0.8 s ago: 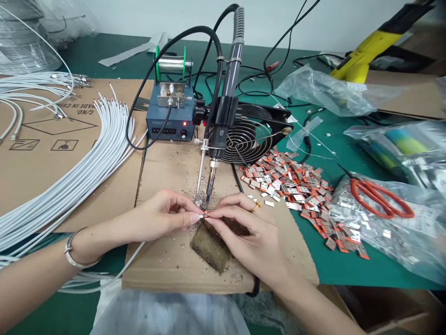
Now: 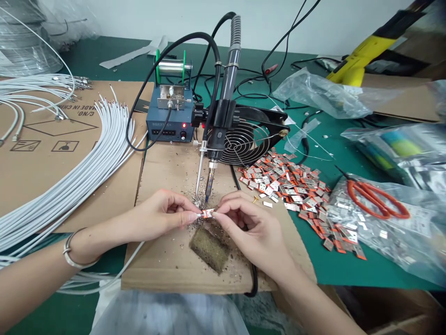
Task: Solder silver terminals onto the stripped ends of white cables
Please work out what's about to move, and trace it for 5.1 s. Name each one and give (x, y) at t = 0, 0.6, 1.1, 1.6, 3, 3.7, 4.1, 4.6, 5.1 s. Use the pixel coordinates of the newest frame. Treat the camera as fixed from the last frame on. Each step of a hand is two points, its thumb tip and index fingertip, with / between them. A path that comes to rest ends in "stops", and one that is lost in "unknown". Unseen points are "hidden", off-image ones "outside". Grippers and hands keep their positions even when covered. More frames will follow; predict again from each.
right hand: (214, 214)/(215, 216) (206, 213)/(204, 207) (207, 212)/(204, 206) (206, 212)/(201, 206) (207, 212)/(203, 205) (208, 216)/(204, 206) (207, 214)/(202, 206) (207, 214)/(201, 207) (207, 215)/(205, 208)

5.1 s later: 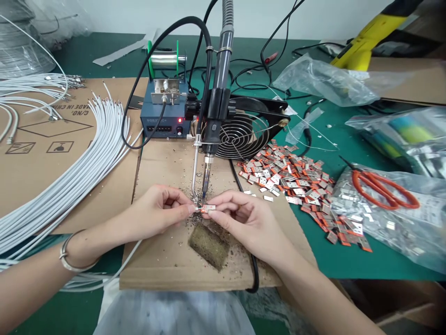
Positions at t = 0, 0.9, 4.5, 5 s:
white cable: (131, 254) (132, 254) outside outside
left hand: (201, 208)/(194, 217) (199, 207)/(191, 216) outside/(218, 334) unknown
right hand: (204, 212)/(203, 205) (201, 212)/(201, 206) (186, 301)/(198, 278) unknown

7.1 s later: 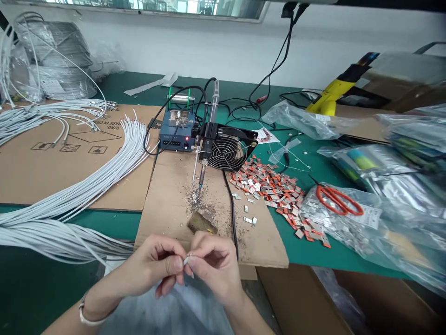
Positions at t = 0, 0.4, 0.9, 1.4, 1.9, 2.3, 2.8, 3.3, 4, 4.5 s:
white cable: (185, 262) (166, 253) (153, 247) (142, 242) (149, 221) (147, 221) stops
silver and orange USB terminal: hidden hidden hidden (270, 206) (226, 208) (202, 197) stops
left hand: (186, 261)/(181, 278) (170, 252)/(166, 266) unknown
right hand: (185, 262)/(190, 267) (276, 215)/(274, 211) (272, 200)/(269, 202) (274, 207)/(276, 207) (223, 205)/(226, 210) (199, 194)/(200, 198) (199, 195)/(203, 199) (200, 194)/(203, 199) stops

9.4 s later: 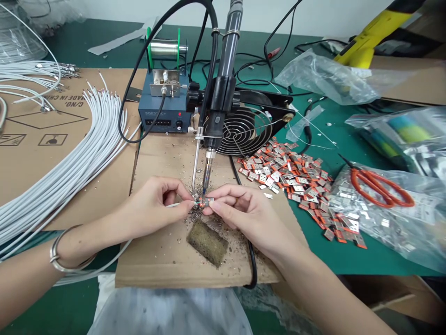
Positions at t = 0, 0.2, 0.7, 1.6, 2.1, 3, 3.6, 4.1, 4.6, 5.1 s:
white cable: (122, 251) (122, 251) (120, 253) (121, 252) (120, 255) (118, 257) (117, 259) (118, 258) (120, 255) (176, 238)
silver and orange USB terminal: (207, 202) (206, 202) (208, 203) (207, 205) (207, 205) (208, 206) (207, 205) (207, 205) (206, 205) (218, 235)
left hand: (191, 205)/(188, 210) (190, 205)/(188, 209) (193, 205)/(189, 209) (193, 206)/(189, 210) (192, 208)/(189, 212) (193, 209)/(189, 213) (190, 207)/(188, 212) (193, 206)/(190, 212) (191, 209)/(188, 212) (200, 236)/(195, 242)
right hand: (207, 205)/(201, 200) (204, 204)/(199, 199) (206, 206)/(202, 201) (204, 206)/(202, 203) (204, 207)/(202, 204) (205, 208)/(202, 204) (204, 208)/(201, 203) (205, 207)/(202, 203) (205, 207)/(199, 202) (216, 241)/(206, 228)

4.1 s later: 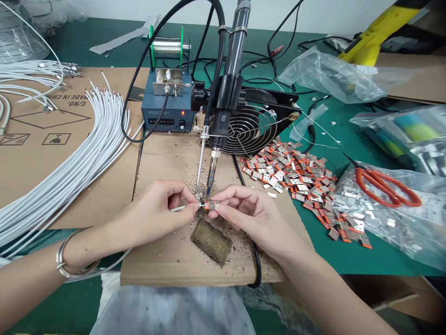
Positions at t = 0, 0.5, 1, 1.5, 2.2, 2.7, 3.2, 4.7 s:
white cable: (123, 257) (126, 254) (181, 237) (183, 301) (178, 298) (176, 301) (175, 269) (176, 207)
silver and orange USB terminal: (211, 205) (210, 205) (223, 234) (243, 293) (236, 285) (235, 289) (222, 258) (212, 203)
left hand: (197, 206)/(194, 212) (195, 208)/(192, 212) (205, 235)/(199, 241) (216, 308)/(209, 310) (218, 300)/(205, 302) (214, 304)/(204, 306) (204, 267)/(205, 269) (200, 205)/(196, 211)
right hand: (210, 207)/(206, 203) (210, 206)/(203, 201) (222, 240)/(211, 227) (246, 316)/(225, 277) (240, 309)/(220, 269) (237, 312)/(221, 275) (219, 269)/(214, 248) (211, 205)/(204, 201)

